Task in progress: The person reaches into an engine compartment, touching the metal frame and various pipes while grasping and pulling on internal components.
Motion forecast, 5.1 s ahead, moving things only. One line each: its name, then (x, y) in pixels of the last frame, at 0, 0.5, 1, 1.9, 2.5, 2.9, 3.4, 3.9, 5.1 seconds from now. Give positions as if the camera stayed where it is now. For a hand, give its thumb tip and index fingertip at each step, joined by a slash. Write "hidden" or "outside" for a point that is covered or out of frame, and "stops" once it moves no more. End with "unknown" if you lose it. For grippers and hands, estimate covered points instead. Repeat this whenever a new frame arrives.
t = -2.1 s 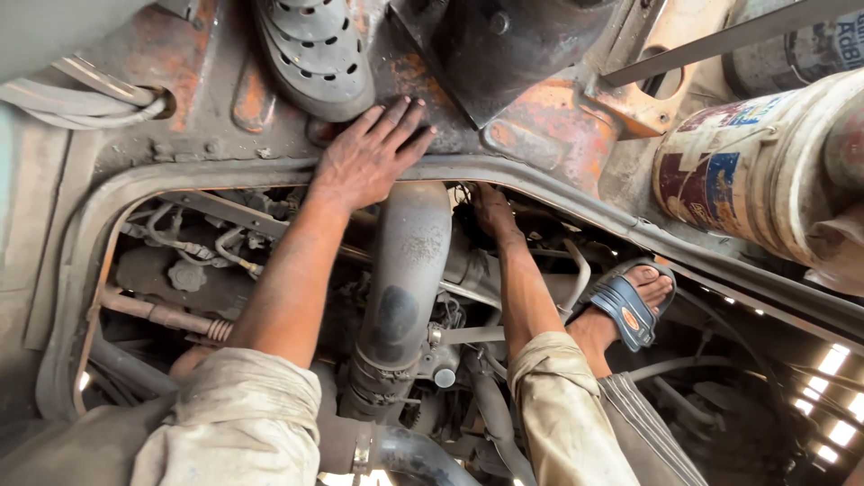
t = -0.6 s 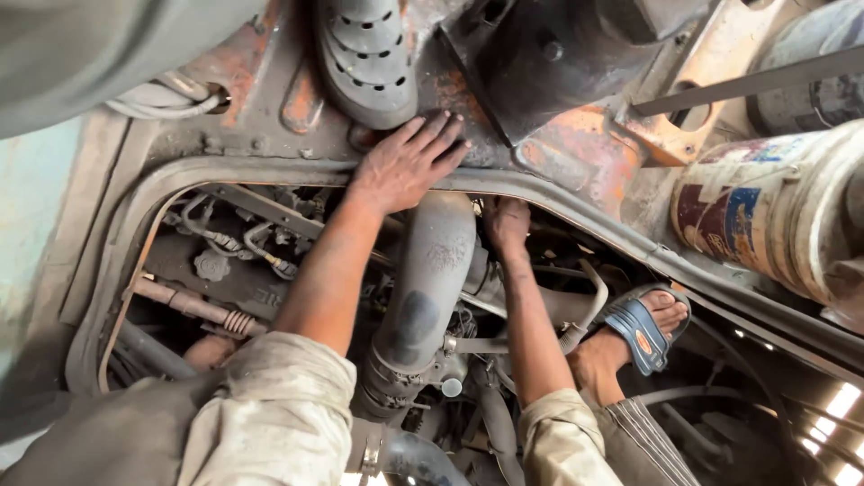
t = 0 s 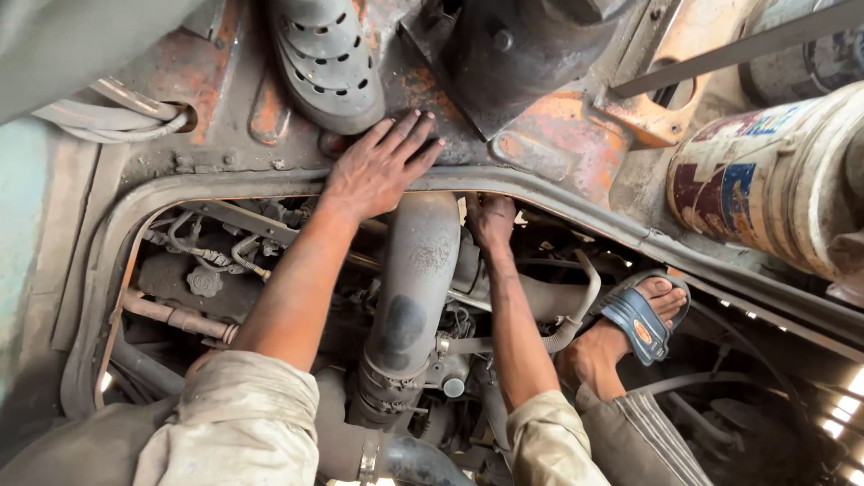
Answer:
right hand: (473, 191)/(479, 195) (458, 188)/(461, 182) (507, 177)/(501, 174) (460, 189)/(464, 187) (498, 170)/(488, 169) (480, 166)/(472, 166) (468, 192)/(468, 182) (496, 173)/(487, 178) (479, 172)/(473, 185)

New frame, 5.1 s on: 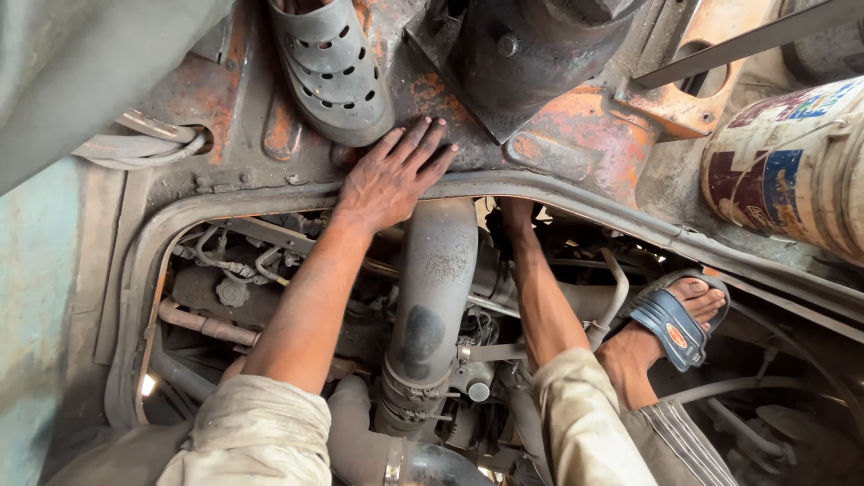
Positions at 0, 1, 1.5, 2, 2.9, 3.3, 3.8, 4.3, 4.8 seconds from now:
right hand: (502, 173)/(496, 186) (514, 172)/(506, 177) (500, 169)/(497, 169) (488, 175)/(485, 173) (491, 197)/(493, 194) (497, 202)/(493, 210) (510, 189)/(506, 192) (518, 194)/(523, 181) (514, 177)/(509, 179)

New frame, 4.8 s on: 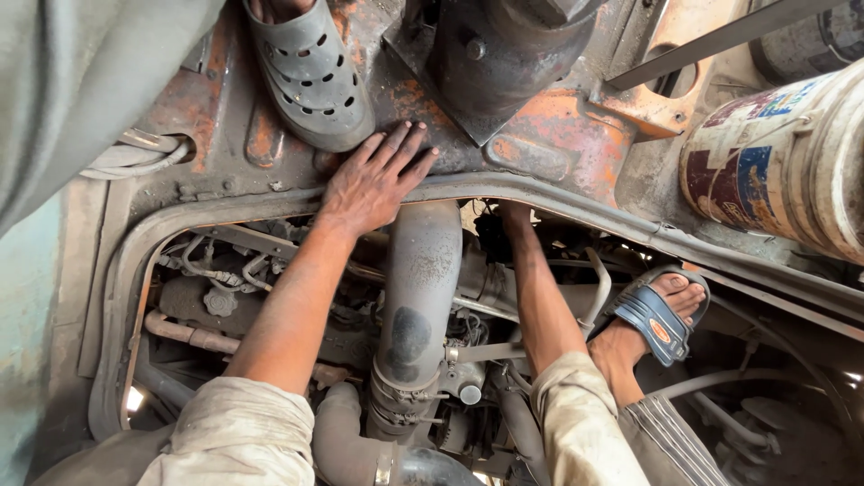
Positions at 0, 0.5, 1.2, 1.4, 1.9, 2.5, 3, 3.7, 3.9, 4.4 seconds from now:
right hand: (497, 180)/(493, 183) (490, 166)/(487, 169) (472, 224)/(476, 228) (473, 223)/(474, 224) (476, 202)/(476, 201) (477, 229)/(480, 228) (499, 167)/(503, 168) (506, 148)/(505, 154) (507, 153)/(505, 160) (483, 206)/(489, 215)

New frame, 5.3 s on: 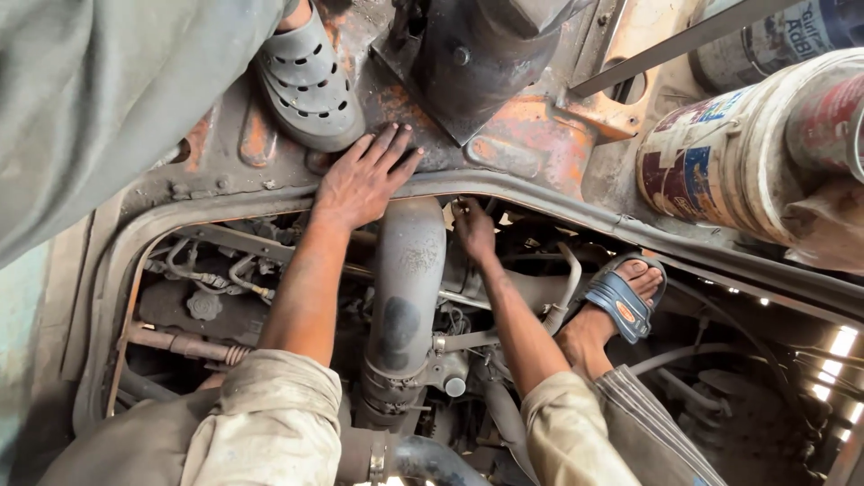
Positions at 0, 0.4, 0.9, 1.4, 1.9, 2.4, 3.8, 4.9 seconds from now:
right hand: (453, 213)/(456, 207) (477, 192)/(470, 195) (466, 162)/(462, 164) (465, 159)/(459, 162) (457, 167)/(450, 169) (447, 199)/(448, 194) (453, 170)/(448, 175) (476, 180)/(473, 180)

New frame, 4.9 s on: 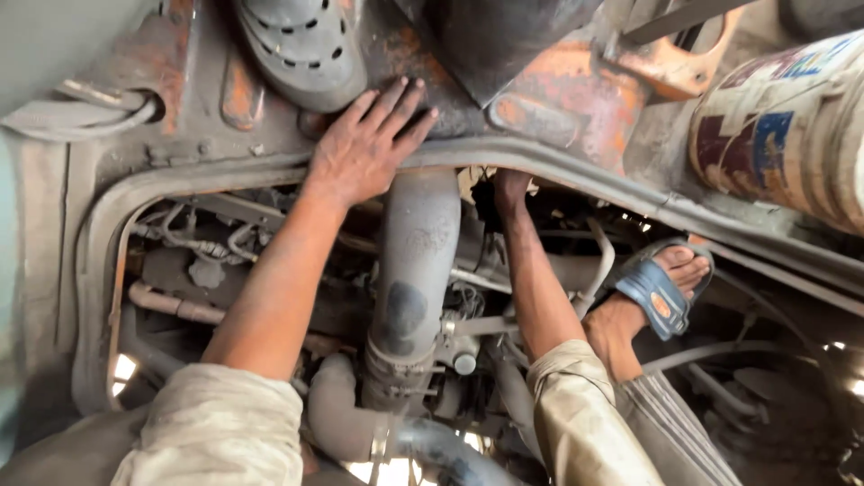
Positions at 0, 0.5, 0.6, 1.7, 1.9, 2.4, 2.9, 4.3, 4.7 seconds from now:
right hand: (506, 147)/(503, 146) (492, 144)/(486, 150) (491, 144)/(485, 150) (475, 148)/(470, 154) (462, 165)/(465, 154) (480, 161)/(476, 159) (490, 158)/(488, 146) (491, 127)/(478, 139) (488, 153)/(491, 165)

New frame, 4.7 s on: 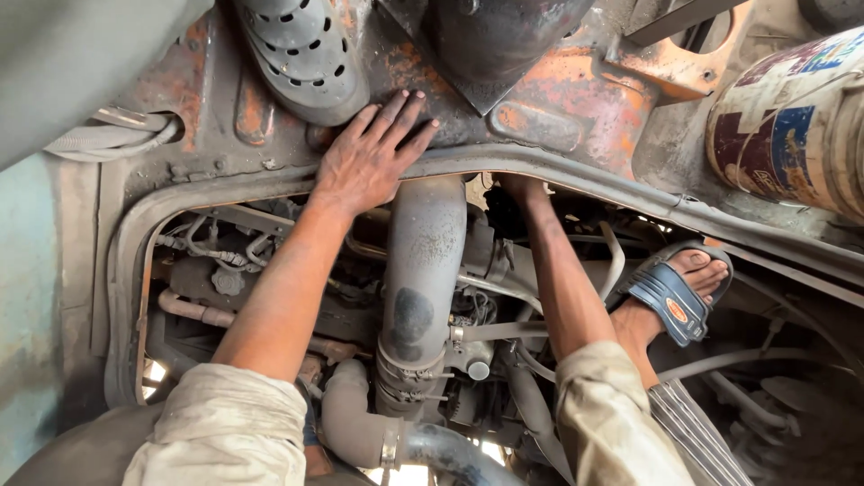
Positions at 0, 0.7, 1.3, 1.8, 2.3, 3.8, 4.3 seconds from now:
right hand: (491, 161)/(496, 172) (482, 191)/(483, 188) (499, 182)/(499, 176) (519, 151)/(515, 151) (516, 142)/(513, 148) (465, 200)/(472, 197) (470, 203)/(474, 203)

